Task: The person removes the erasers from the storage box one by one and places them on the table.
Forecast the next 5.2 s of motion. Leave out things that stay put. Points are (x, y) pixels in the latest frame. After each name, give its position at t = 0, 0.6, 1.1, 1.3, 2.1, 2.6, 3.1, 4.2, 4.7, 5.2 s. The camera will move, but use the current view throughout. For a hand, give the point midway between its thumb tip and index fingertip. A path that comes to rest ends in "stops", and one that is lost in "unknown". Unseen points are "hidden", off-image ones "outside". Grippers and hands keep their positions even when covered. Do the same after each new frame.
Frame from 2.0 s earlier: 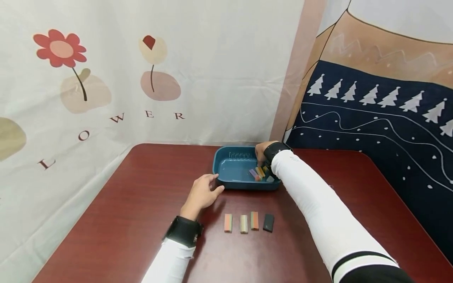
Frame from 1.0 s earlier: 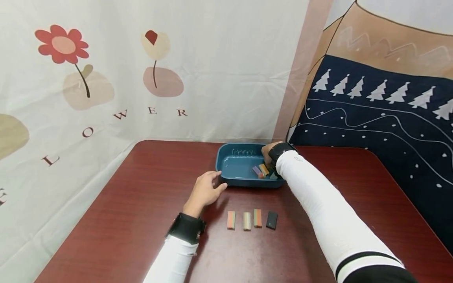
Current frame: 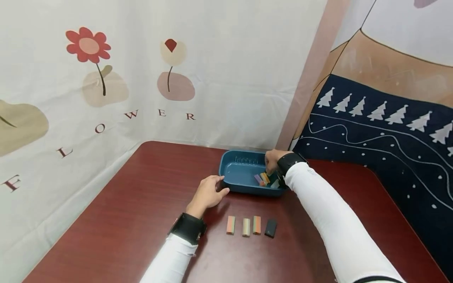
green and yellow striped eraser: hidden hidden (270, 176) (269, 180) (278, 192) (281, 209) (280, 221) (282, 227) stops
right hand: (273, 172) (269, 174) (269, 177) (271, 180) (283, 200) (286, 219) (285, 230) (289, 236) (284, 221) (280, 189)

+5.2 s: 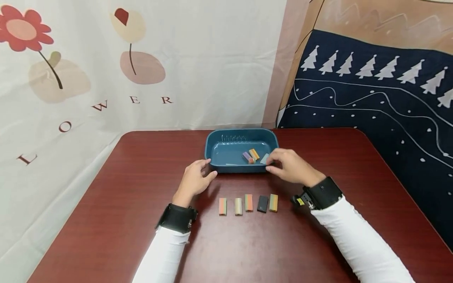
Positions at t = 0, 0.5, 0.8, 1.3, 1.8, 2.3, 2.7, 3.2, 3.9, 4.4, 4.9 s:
red-orange eraser with green edge: (251, 161) (251, 161) (251, 161) (249, 161) (246, 160) (249, 162) (249, 157) (255, 160) (269, 180) (281, 190) (284, 197)
right hand: (268, 168) (255, 153) (253, 158) (252, 164) (250, 164) (249, 162) (249, 158) (256, 160) (270, 176) (282, 185) (284, 193)

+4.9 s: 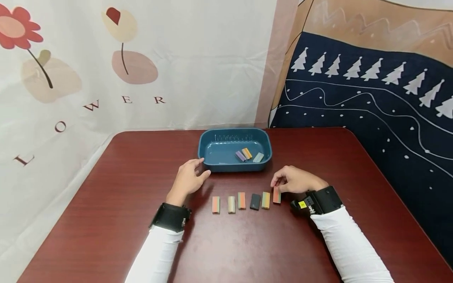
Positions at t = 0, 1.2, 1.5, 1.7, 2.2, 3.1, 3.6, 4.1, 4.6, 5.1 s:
right hand: (276, 190) (276, 190) (276, 191) (276, 190) (272, 181) (246, 138) (244, 146) (244, 151) stops

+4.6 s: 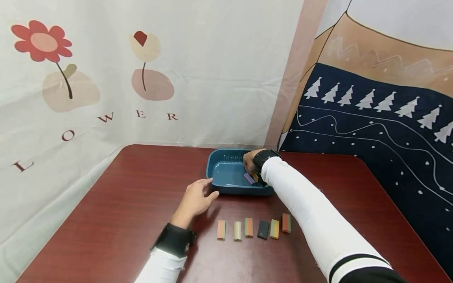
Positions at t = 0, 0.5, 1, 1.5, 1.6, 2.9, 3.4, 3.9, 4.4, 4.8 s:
yellow-orange striped eraser: (255, 177) (256, 176) (255, 170) (257, 170) (258, 172) (297, 210) (302, 220) (300, 220) stops
right hand: (254, 175) (254, 172) (252, 164) (253, 164) (254, 166) (296, 203) (301, 212) (298, 213) stops

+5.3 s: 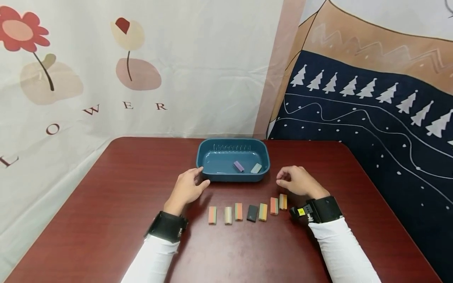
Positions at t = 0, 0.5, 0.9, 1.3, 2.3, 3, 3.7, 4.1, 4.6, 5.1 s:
purple striped eraser: (239, 167) (239, 167) (239, 167) (239, 167) (238, 168) (239, 168) (240, 162) (239, 163) (238, 171) (241, 187)
right hand: (280, 182) (263, 161) (248, 155) (240, 155) (236, 166) (237, 165) (237, 157) (238, 158) (239, 166) (243, 184)

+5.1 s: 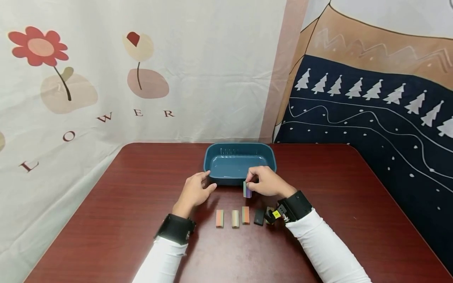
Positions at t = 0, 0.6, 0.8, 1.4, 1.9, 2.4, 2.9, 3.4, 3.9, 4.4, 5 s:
purple striped eraser: (247, 189) (251, 198) (250, 199) (251, 201) stops
right hand: (248, 186) (251, 194) (251, 194) (252, 196) (254, 198) (254, 194) (254, 172) (254, 168) (256, 168) (257, 171) (259, 174)

